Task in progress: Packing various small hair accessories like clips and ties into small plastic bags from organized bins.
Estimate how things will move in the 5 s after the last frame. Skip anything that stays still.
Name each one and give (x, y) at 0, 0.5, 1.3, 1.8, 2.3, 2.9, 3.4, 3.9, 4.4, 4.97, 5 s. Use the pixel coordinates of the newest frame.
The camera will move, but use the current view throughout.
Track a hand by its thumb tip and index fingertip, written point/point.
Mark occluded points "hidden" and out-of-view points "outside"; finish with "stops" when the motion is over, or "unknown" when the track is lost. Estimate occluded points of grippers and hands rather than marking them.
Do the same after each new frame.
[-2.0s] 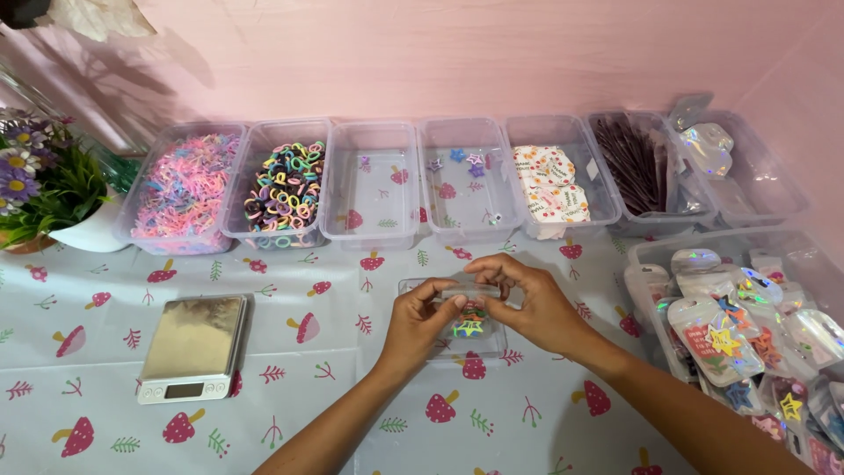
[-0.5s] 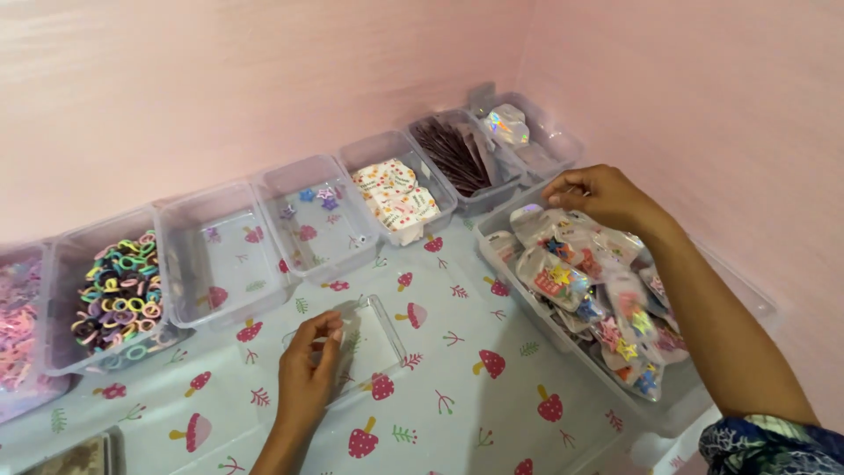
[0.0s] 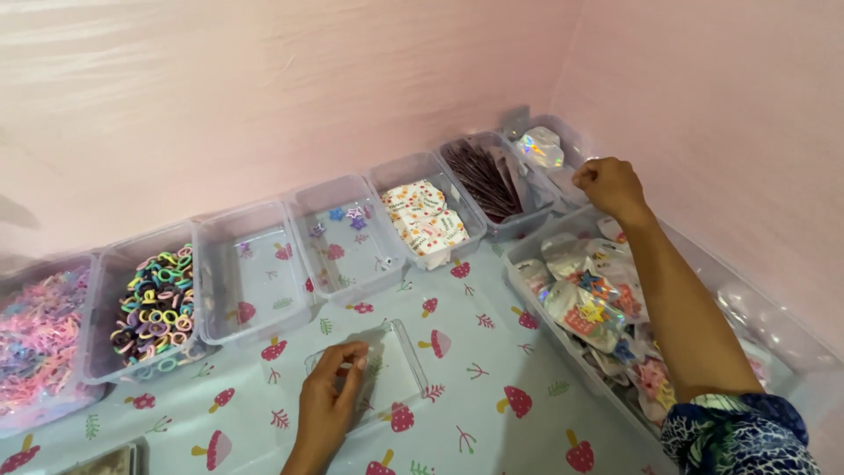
silver holographic pouch: hidden hidden (566, 162) (440, 224) (372, 352) (380, 368) (379, 371) (371, 374) (378, 378) (379, 369) (379, 368)
left hand: (359, 360)/(368, 348) (365, 364)/(373, 359) (361, 365)/(369, 360) (366, 362)/(350, 324) (360, 361)/(364, 352) (372, 366)/(374, 339) (366, 364)/(369, 357) (350, 369)/(355, 326) (359, 363)/(404, 351) (386, 375)/(396, 343) (388, 376)/(397, 343)
right hand: (583, 178)/(574, 183) (567, 184)/(568, 177) (572, 166)/(570, 154) (449, 209)/(441, 194) (395, 334)/(378, 327) (388, 333)/(383, 347) (394, 345)/(382, 346) (386, 362)/(384, 358) (380, 378)/(375, 377) (381, 378)/(383, 379) (382, 380)/(384, 380)

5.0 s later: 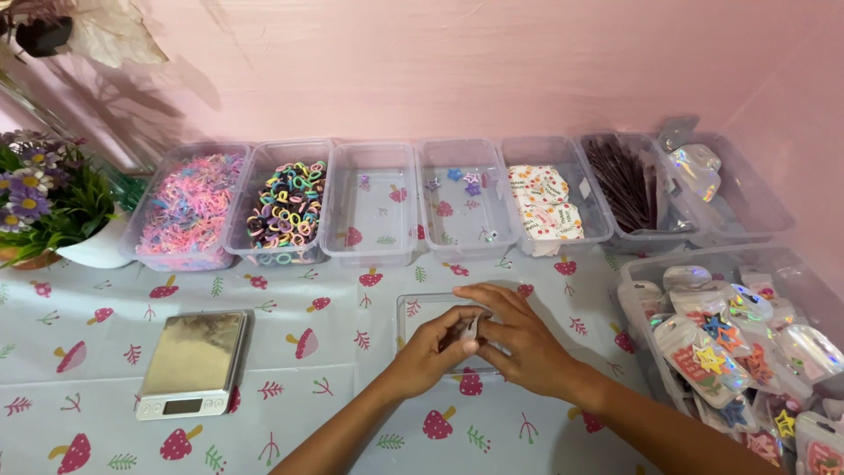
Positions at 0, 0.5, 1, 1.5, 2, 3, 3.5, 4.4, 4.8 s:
silver holographic pouch: (468, 330) (446, 321) (418, 296) (415, 300) (414, 301) (416, 307) (418, 302) (415, 302) (421, 309)
blue star hair clip: (455, 174) (455, 174) (455, 174) (455, 174) (455, 174) (470, 251) (482, 308) (463, 323) (463, 323)
purple star hair clip: (472, 189) (472, 189) (469, 192) (465, 196) (461, 200) (466, 250) (469, 284) (435, 314) (435, 314)
lilac star hair clip: (433, 183) (433, 183) (433, 183) (433, 183) (433, 183) (433, 183) (433, 183) (451, 237) (457, 232)
left hand: (476, 341)/(488, 313) (438, 312)/(460, 304) (393, 295)/(430, 280) (395, 291)/(437, 281) (395, 287)/(433, 278) (399, 291)/(436, 281) (395, 287)/(436, 276) (394, 287)/(433, 278) (405, 289)/(443, 289)
right hand: (468, 342)/(469, 343) (481, 320)/(465, 296) (453, 184)/(457, 161) (435, 209)/(423, 201) (467, 200)/(463, 205) (455, 235)/(449, 242) (465, 300)/(455, 300) (458, 241)/(449, 237) (459, 233)/(452, 227)

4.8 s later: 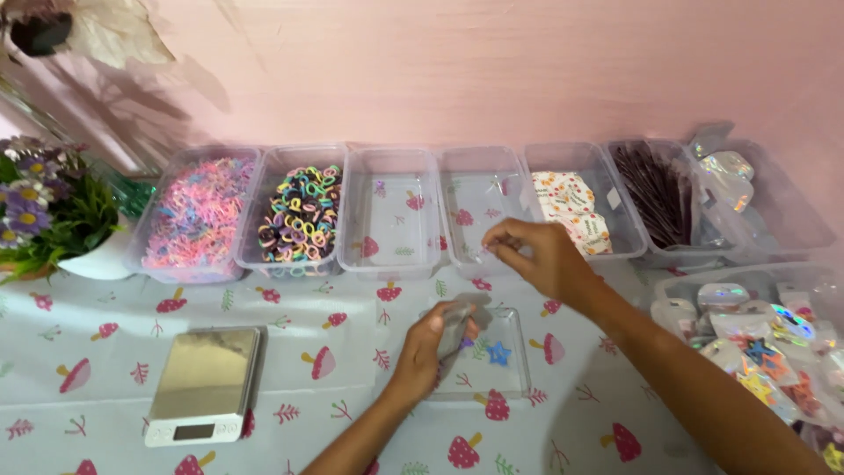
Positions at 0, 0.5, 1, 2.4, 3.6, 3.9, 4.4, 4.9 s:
silver holographic pouch: (454, 336) (488, 367) (486, 368) (484, 358) (463, 341) (428, 315) (431, 320) (438, 329)
blue star hair clip: (497, 352) hidden hidden (479, 359) (433, 327) (422, 320) hidden hidden
purple star hair clip: (467, 343) hidden hidden hidden hidden hidden (432, 323) (437, 330)
purple and white star hair clip: (440, 368) (440, 368) (440, 368) (440, 368) (440, 368) (440, 368) (462, 367) (480, 358)
lilac star hair clip: (488, 249) (506, 358) hidden hidden hidden hidden hidden hidden
left hand: (438, 316)/(475, 313) (502, 333)/(514, 332) (491, 341)/(519, 340) (476, 331)/(510, 332) (457, 318)/(491, 327) (403, 291)/(444, 287) (405, 291)/(453, 289) (419, 296)/(465, 298)
right hand: (492, 252)/(485, 245) (518, 347)/(512, 352) (503, 356)/(493, 357) (509, 341)/(490, 338) (486, 320)/(480, 324) (479, 329)/(462, 327) (468, 367)/(458, 363) (484, 364)/(461, 350)

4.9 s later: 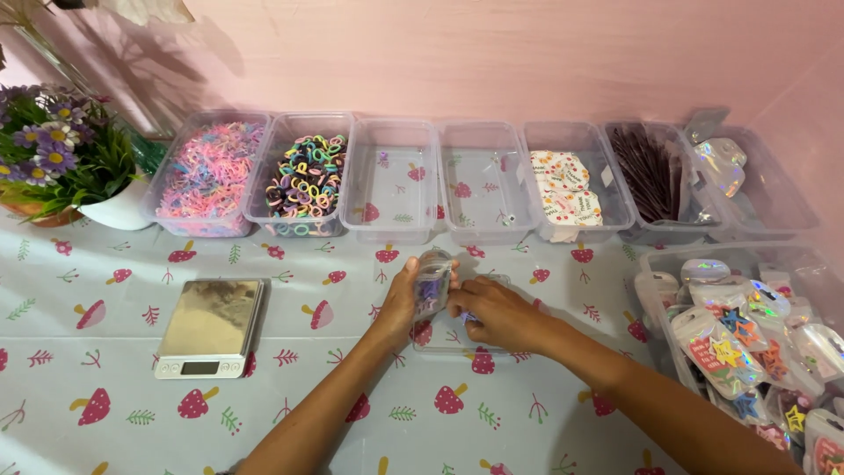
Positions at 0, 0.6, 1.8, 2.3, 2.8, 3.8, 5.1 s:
silver holographic pouch: (430, 286) (442, 286) (455, 307) (456, 310) (458, 306) stops
purple and white star hair clip: (468, 318) (481, 258) hidden hidden hidden hidden (455, 315)
small printed card: hidden hidden hidden hidden hidden (559, 200) (484, 245)
left hand: (413, 253)/(457, 260) (430, 264)/(461, 265) (446, 275)/(481, 281) (447, 278)/(483, 286) (438, 277)/(482, 288) (433, 273)/(473, 296) (437, 270)/(484, 288)
right hand: (471, 323)/(451, 310) (496, 260)/(486, 258) (479, 277)/(467, 279) (471, 279)/(457, 283) (530, 217)/(522, 216) (564, 214)/(552, 201) (496, 230)/(485, 224)

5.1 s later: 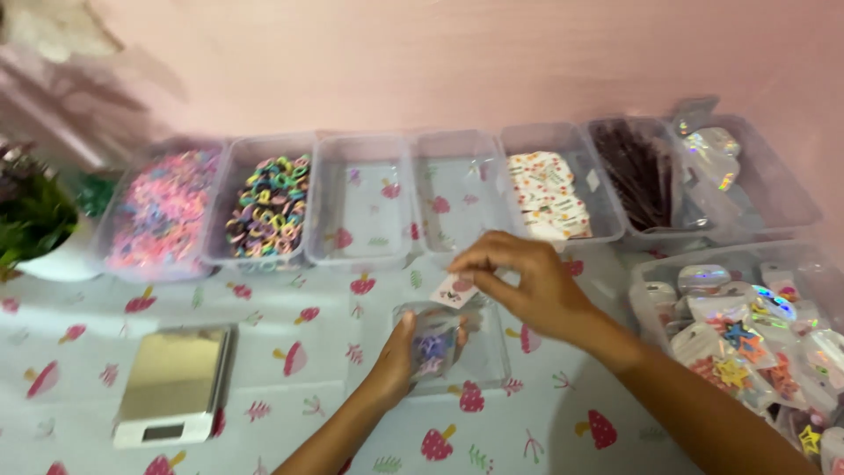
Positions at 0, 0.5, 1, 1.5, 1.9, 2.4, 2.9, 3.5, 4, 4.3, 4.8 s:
silver holographic pouch: (435, 343) (441, 354) (439, 351) (439, 351) (437, 352) (439, 353) (437, 350) (437, 351) (441, 359) stops
purple and white star hair clip: (431, 363) (431, 373) (431, 372) (434, 372) (430, 371) (434, 372) (435, 367) (436, 375) stops
small printed card: (454, 290) (448, 320) (441, 319) (432, 336) (432, 337) (435, 338) (438, 326) (435, 328) (438, 339) (440, 344) (442, 343)
left hand: (409, 313)/(464, 323) (419, 320)/(473, 334) (414, 317)/(474, 330) (411, 316)/(462, 324) (406, 313)/(458, 320) (408, 313)/(463, 326) (407, 318)/(460, 324) (407, 316)/(446, 350) (425, 316)/(414, 355) (425, 321)/(425, 358) (431, 323)/(444, 349)
right hand: (467, 272)/(454, 266) (458, 301)/(450, 300) (461, 308)/(448, 315) (445, 331)/(438, 341) (446, 327)/(430, 324) (446, 331)/(436, 334) (446, 336)/(448, 341) (447, 326)/(441, 336) (446, 332)/(437, 330) (448, 331)/(436, 330) (442, 341)/(441, 333)

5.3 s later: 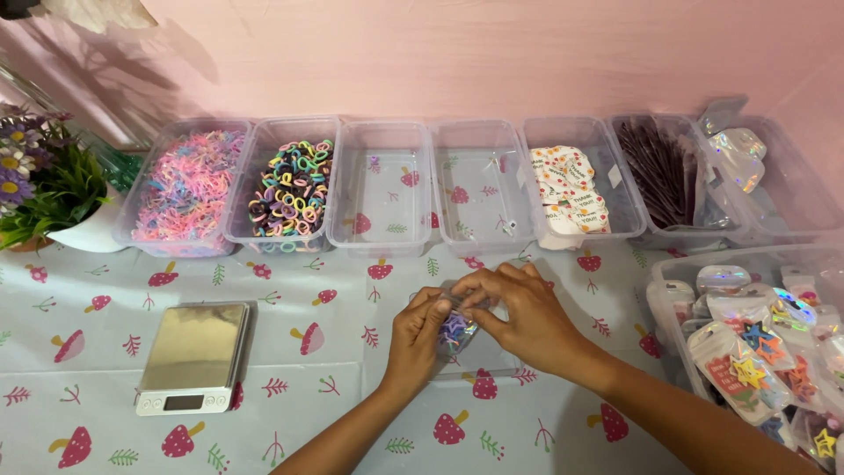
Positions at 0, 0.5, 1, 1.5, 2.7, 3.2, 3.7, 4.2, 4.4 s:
silver holographic pouch: (458, 326) (460, 317) (464, 319) (469, 290) hidden hidden (815, 399) stops
pink holographic pouch: hidden hidden hidden hidden hidden (707, 180) (533, 220) (473, 319) (476, 317)
left hand: (446, 301)/(466, 318) (454, 301)/(453, 289) (458, 308)/(455, 301) (438, 293)/(443, 272) (445, 300)/(453, 288) (446, 301)/(459, 290) (449, 301)/(448, 270) (464, 317)/(455, 281) (466, 319)/(453, 272)
right hand: (464, 312)/(455, 298) (465, 303)/(459, 281) (467, 309)/(459, 286) (477, 272)/(471, 265) (717, 191)/(711, 179) (724, 189)/(723, 162) (572, 218)/(568, 226) (492, 307)/(485, 277) (499, 299)/(489, 291)

